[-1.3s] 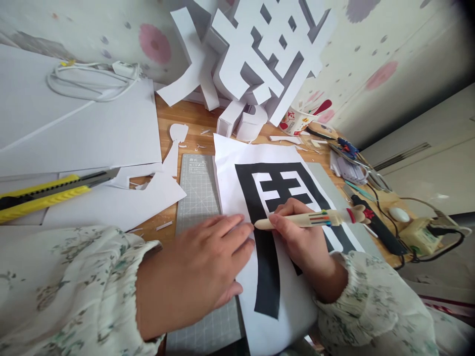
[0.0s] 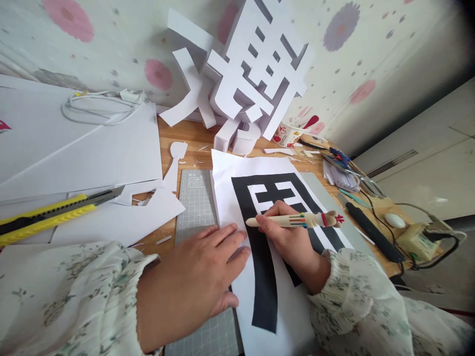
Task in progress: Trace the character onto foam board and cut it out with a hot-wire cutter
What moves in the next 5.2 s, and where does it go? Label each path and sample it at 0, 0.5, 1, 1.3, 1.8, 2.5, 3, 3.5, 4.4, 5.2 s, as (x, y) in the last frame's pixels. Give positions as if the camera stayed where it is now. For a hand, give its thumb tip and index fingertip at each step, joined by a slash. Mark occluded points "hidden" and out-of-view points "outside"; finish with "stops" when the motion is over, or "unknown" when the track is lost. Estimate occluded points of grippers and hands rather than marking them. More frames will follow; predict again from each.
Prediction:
cream multicolor ballpoint pen: (295, 221) (295, 221) (296, 218) (288, 202) (290, 211) (289, 209) (281, 194) (283, 201) (282, 198) (278, 191)
left hand: (238, 300)/(246, 256) (238, 299)/(246, 256) (237, 301)/(243, 260) (237, 301)/(245, 259) (238, 300)/(243, 259) (236, 302)/(241, 259) (237, 305)/(241, 261) (235, 311)/(238, 243) stops
right hand: (256, 216)/(270, 227) (254, 217)/(269, 228) (258, 216)/(271, 226) (253, 203)/(266, 211) (253, 211)/(268, 221) (252, 209)/(265, 217) (250, 195)/(262, 202) (249, 201)/(262, 209) (248, 195)/(261, 204) (245, 188)/(257, 197)

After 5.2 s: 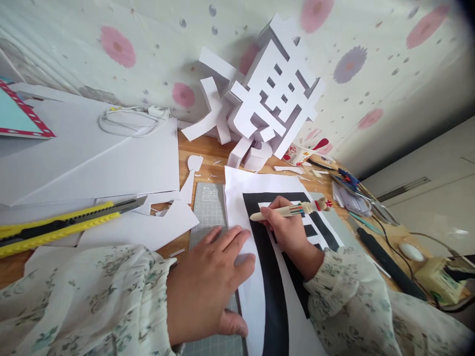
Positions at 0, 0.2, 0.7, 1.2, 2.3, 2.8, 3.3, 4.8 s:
cream multicolor ballpoint pen: (292, 211) (292, 210) (293, 210) (292, 210) (278, 202) (271, 194) (270, 194) (280, 201)
left hand: (249, 339)/(249, 264) (250, 341)/(249, 265) (251, 340)/(251, 264) (250, 339)/(250, 264) (226, 277)/(249, 258) unknown
right hand: (260, 205)/(270, 214) (260, 206)/(271, 216) (260, 205)/(271, 216) (260, 206)/(270, 215) (254, 198)/(263, 205) (251, 196)/(261, 198) (253, 194)/(264, 197) (254, 198)/(264, 205)

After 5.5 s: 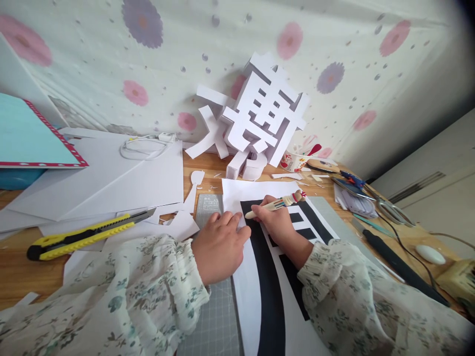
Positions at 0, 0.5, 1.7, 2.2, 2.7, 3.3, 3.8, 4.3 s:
cream multicolor ballpoint pen: (276, 205) (272, 198) (270, 198) (267, 191) (269, 194) (269, 195) (319, 220) outside
left hand: (238, 242)/(240, 238) (240, 244)/(240, 237) (240, 243)/(240, 237) (240, 245)/(239, 236) (241, 245)/(240, 237) (241, 245)/(240, 237) (237, 240)/(250, 225) (236, 229)/(242, 219)
right hand: (251, 206)/(262, 211) (249, 199)/(259, 204) (247, 197)/(258, 204) (248, 193)/(257, 199) (246, 195)/(256, 201) (245, 194)/(254, 200) (286, 213)/(280, 205) (414, 352)/(382, 326)

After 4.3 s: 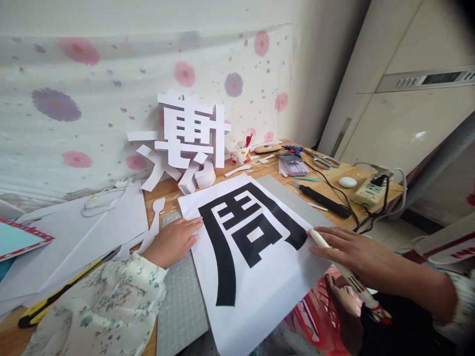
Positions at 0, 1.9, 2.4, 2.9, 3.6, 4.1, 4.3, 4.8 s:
cream multicolor ballpoint pen: (349, 277) (246, 122) (334, 243) (295, 298) outside (281, 334) (268, 283) (267, 326)
paper sheet printed with a black character: (250, 231) (204, 180) (250, 233) (252, 232) (255, 230) (247, 234) (246, 232) (247, 230)
right hand: (333, 257)/(310, 250) (233, 115)/(229, 111) (311, 220)/(289, 219) unknown

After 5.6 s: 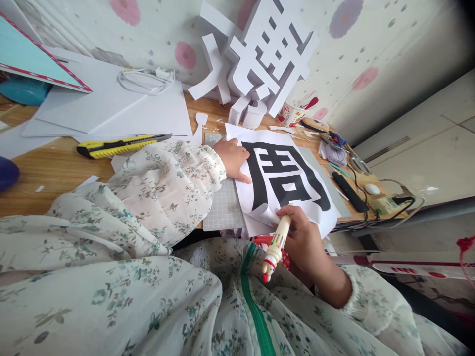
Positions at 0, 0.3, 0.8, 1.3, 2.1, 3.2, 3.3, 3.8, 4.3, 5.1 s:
cream multicolor ballpoint pen: (276, 247) (273, 254) (272, 265) (269, 265) (285, 236) (282, 237) (282, 240) (276, 260) (299, 266) (362, 173)
left hand: (251, 182)/(245, 164) (251, 182)/(246, 163) (251, 183)/(248, 162) (253, 188)/(248, 162) (258, 194)/(246, 169) (260, 195)/(247, 171) (260, 195)/(247, 171) (258, 194)/(247, 170) (253, 194)/(255, 166) (253, 194)/(263, 170)
right hand: (275, 228)/(276, 218) (278, 231)/(275, 219) (275, 242)/(268, 243) (269, 251)/(265, 247) (282, 224)/(277, 208) (273, 218)/(280, 209) (274, 218)/(281, 211) (275, 243)/(271, 239) (280, 263)/(294, 241) (324, 157)/(306, 166)

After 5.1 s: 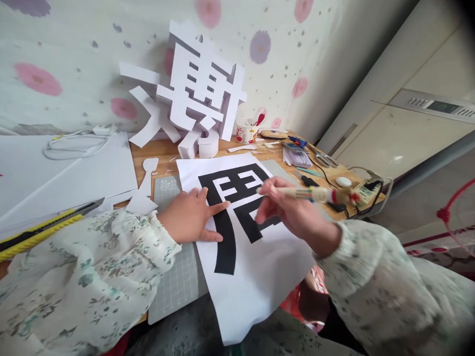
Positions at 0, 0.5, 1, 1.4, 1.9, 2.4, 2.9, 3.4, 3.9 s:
cream multicolor ballpoint pen: (310, 194) (266, 198) (265, 198) (264, 199) (267, 200) (269, 204) (271, 203) (271, 205) (275, 211)
left hand: (221, 237)/(228, 203) (222, 239)/(227, 203) (223, 239)/(227, 203) (225, 241)/(228, 206) (224, 244)/(234, 211) (225, 243)/(233, 212) stops
right hand: (266, 187)/(259, 195) (239, 198)/(250, 203) (238, 200)/(250, 206) (237, 202)/(250, 207) (240, 204)/(251, 210) (241, 205)/(253, 212) (242, 206)/(253, 214) (243, 210)/(254, 216) (245, 214)/(257, 220)

